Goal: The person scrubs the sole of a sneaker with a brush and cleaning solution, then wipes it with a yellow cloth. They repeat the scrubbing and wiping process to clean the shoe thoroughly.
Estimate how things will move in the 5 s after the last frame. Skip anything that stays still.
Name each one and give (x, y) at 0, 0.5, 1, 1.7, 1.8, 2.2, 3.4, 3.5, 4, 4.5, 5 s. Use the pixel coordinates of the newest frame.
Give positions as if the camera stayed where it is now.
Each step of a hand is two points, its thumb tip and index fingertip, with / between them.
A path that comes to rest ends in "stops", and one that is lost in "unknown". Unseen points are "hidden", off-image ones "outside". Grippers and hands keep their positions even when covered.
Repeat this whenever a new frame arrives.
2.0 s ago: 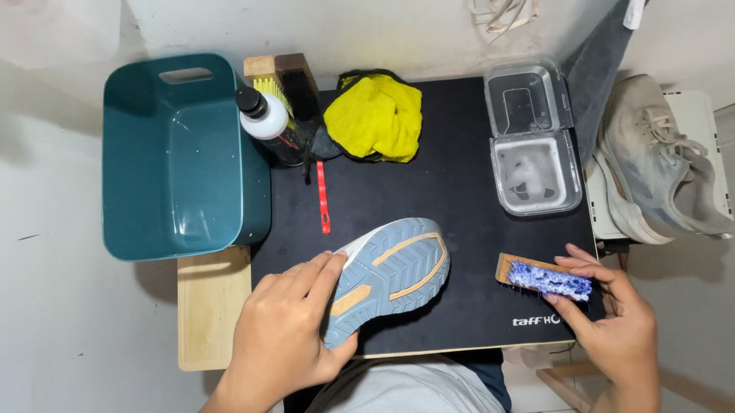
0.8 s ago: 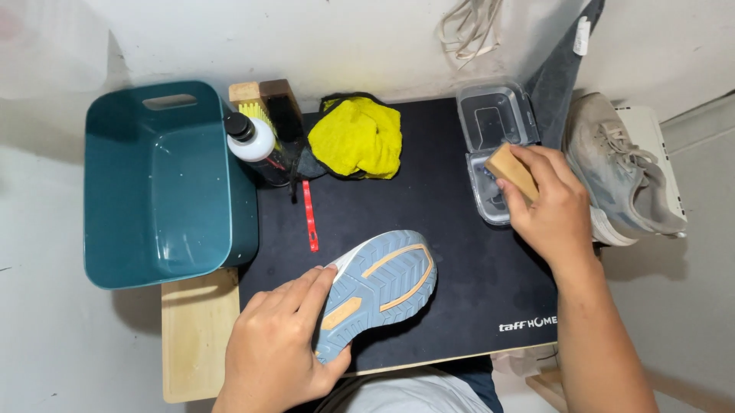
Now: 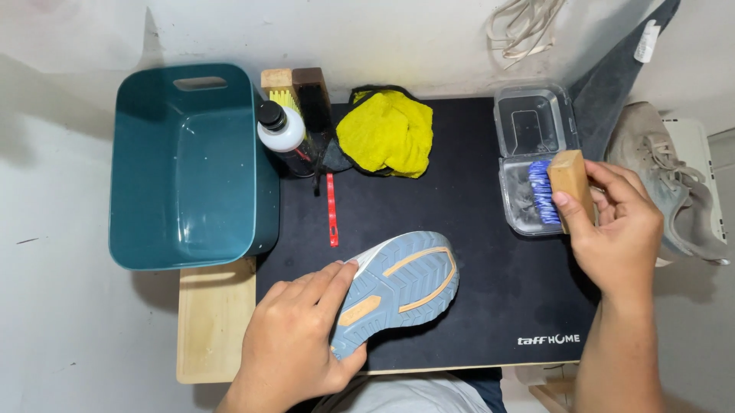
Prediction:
sneaker with blue and orange sole: (373, 298) (373, 308) (373, 308) (373, 312) (372, 313) (371, 314) (367, 311) (370, 311) stops
wooden brush with blue bristles: (563, 192) (571, 185) (575, 182) (583, 190) (576, 184) (577, 182) (410, 297) (400, 298) (397, 300) (421, 293) (405, 275)
left hand: (360, 343)/(353, 266) (362, 353)/(354, 274) (361, 354)/(353, 276) (361, 355)/(354, 279) (360, 356)/(353, 280) (361, 357)/(351, 280) (362, 362)/(350, 283) (363, 364)/(353, 283) stops
right hand: (561, 195)/(585, 162) (557, 193)/(599, 166) (561, 190)/(595, 166) (591, 194)/(597, 166) (577, 189)/(592, 168) (576, 188)/(594, 163) (411, 309)/(413, 270) (400, 310)/(399, 273) (392, 314)/(389, 280) (419, 304)/(411, 275) (379, 288)/(405, 260)

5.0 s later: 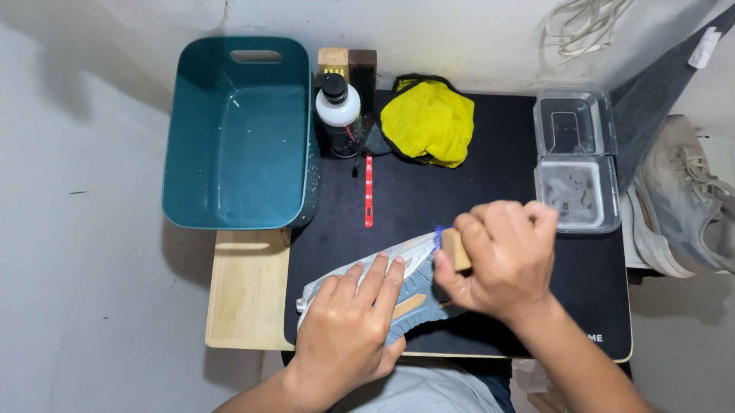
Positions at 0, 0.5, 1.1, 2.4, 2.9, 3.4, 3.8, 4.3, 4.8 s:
sneaker with blue and orange sole: (409, 289) (395, 270) (396, 260) (392, 263) (407, 288) (399, 289) (404, 286) (409, 285) (420, 283)
wooden brush with blue bristles: (455, 248) (423, 294) (411, 309) (440, 256) (456, 239) (470, 238) (481, 238) (494, 237) (521, 248)
left hand: (397, 339)/(398, 260) (392, 329)/(395, 261) (379, 329)/(393, 261) (396, 331)/(390, 261) (396, 334)/(393, 265) (395, 333)/(389, 273) (396, 329)/(392, 263) (400, 330)/(395, 265) (410, 326)/(400, 266)
right hand: (429, 258)/(454, 234) (404, 299)/(430, 286) (393, 304)/(418, 294) (399, 282)/(416, 273) (432, 228)/(452, 227) (411, 255)/(423, 250) (433, 227)/(447, 226) (488, 223)/(490, 226) (511, 261)/(523, 230)

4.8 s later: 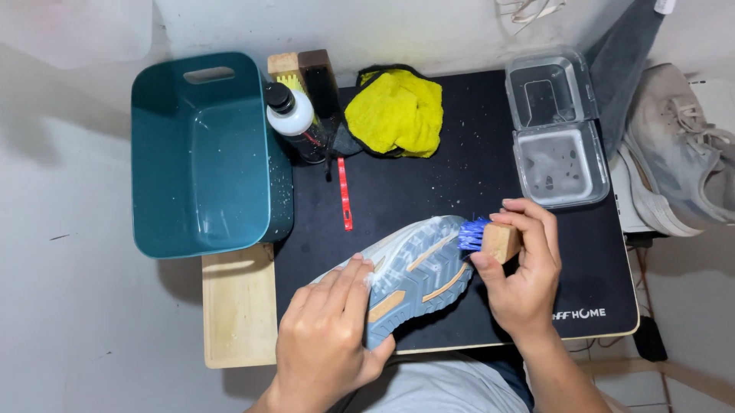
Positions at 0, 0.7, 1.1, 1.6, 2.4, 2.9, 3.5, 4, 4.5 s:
sneaker with blue and orange sole: (393, 287) (374, 293) (366, 297) (362, 293) (371, 297) (374, 295) stops
wooden brush with blue bristles: (490, 239) (398, 322) (394, 323) (376, 344) (399, 335) (452, 293) (409, 338) (458, 279) (463, 240)
left hand: (388, 332)/(369, 273) (371, 338)/(344, 289) (372, 341)/(337, 295) (338, 345)/(336, 296) (366, 342)/(333, 295) (366, 342)/(332, 294) (368, 342)/(333, 294) (365, 342)/(334, 291) (363, 339)/(333, 288)
right hand: (479, 255)/(494, 219) (376, 341)/(395, 298) (375, 341)/(386, 301) (359, 397)/(353, 343) (380, 362)/(387, 328) (429, 296)/(443, 275) (381, 373)/(389, 343) (436, 275)/(450, 263) (447, 234)/(453, 229)

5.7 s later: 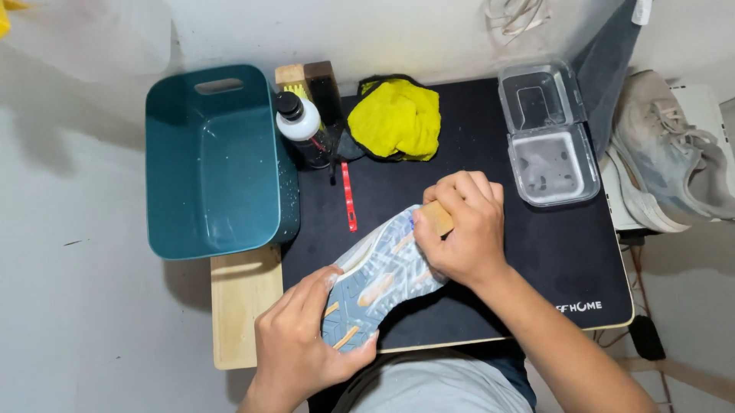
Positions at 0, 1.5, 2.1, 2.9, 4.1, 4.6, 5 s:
wooden brush with blue bristles: (434, 219) (427, 291) (423, 290) (412, 269) (432, 209) (402, 272) (397, 309)
right hand: (419, 212)/(426, 207) (408, 300)/(421, 277) (401, 292)/(414, 270) (388, 268)/(402, 250) (411, 202)/(426, 201) (379, 274)/(392, 254) (373, 315)/(387, 290)

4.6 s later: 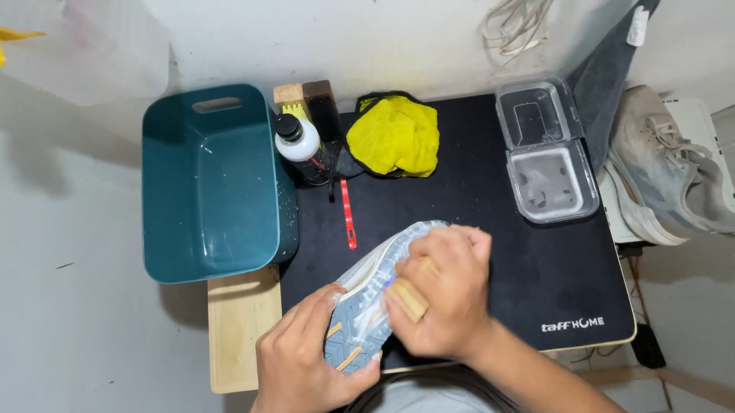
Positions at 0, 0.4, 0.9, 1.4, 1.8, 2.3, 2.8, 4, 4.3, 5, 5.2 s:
sneaker with blue and orange sole: (372, 296) (379, 295) (377, 298) (371, 306) (366, 311) (348, 293) (355, 283) (360, 279) (360, 276) (360, 280) (354, 279)
wooden brush with blue bristles: (409, 293) (404, 331) (407, 339) (462, 272) (460, 273) (399, 287) (367, 336) (388, 314) (426, 254) (426, 227) (387, 306)
left hand: (374, 348)/(342, 293) (376, 342)/(343, 291) (374, 349)/(340, 296) (381, 379)/(327, 310) (366, 377)/(317, 317) (346, 348)/(294, 315) (340, 349)/(301, 304) (350, 339)/(301, 294) (350, 334)/(303, 293) (349, 339)/(304, 298) (356, 338)/(302, 296)
right hand: (386, 295)/(398, 274) (379, 336)/(393, 310) (380, 367)/(390, 339) (458, 280)/(465, 253) (450, 279)/(463, 252) (381, 288)/(397, 268) (335, 370)/(346, 329) (365, 336)/(378, 301) (407, 254)/(419, 239) (405, 224)/(420, 214) (366, 346)/(371, 315)

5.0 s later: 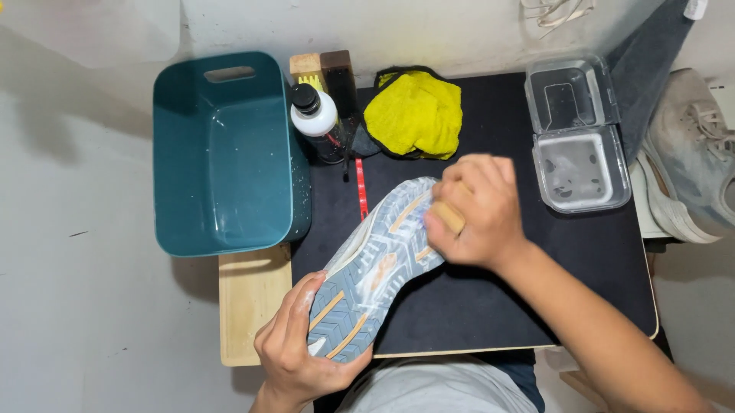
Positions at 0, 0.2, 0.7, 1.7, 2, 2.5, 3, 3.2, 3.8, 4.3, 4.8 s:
sneaker with blue and orange sole: (374, 267) (369, 267) (371, 267) (379, 275) (385, 285) (412, 315) (425, 328) (425, 323) (397, 292) (389, 288) (391, 284)
wooden brush with blue bristles: (447, 216) (403, 297) (430, 271) (428, 166) (506, 213) (568, 287) (579, 350) (566, 337) (471, 336) (464, 324) (493, 277)
left hand: (361, 327)/(316, 284) (368, 327)/(314, 282) (364, 325)/(315, 285) (369, 333)/(316, 290) (366, 341)/(320, 299) (375, 377)/(322, 326) (428, 373)/(380, 288) (438, 375)/(393, 284) (414, 329)/(389, 245) (413, 326)/(384, 239) (409, 326)/(383, 240)
right hand: (425, 212)/(440, 202) (381, 338)/(386, 305) (414, 289)/(414, 261) (409, 166)/(418, 159) (524, 188)/(496, 193) (608, 259)/(522, 235) (636, 333)/(530, 272) (612, 323)/(528, 263) (449, 335)/(463, 315) (444, 324)/(457, 305) (477, 264)/(485, 267)

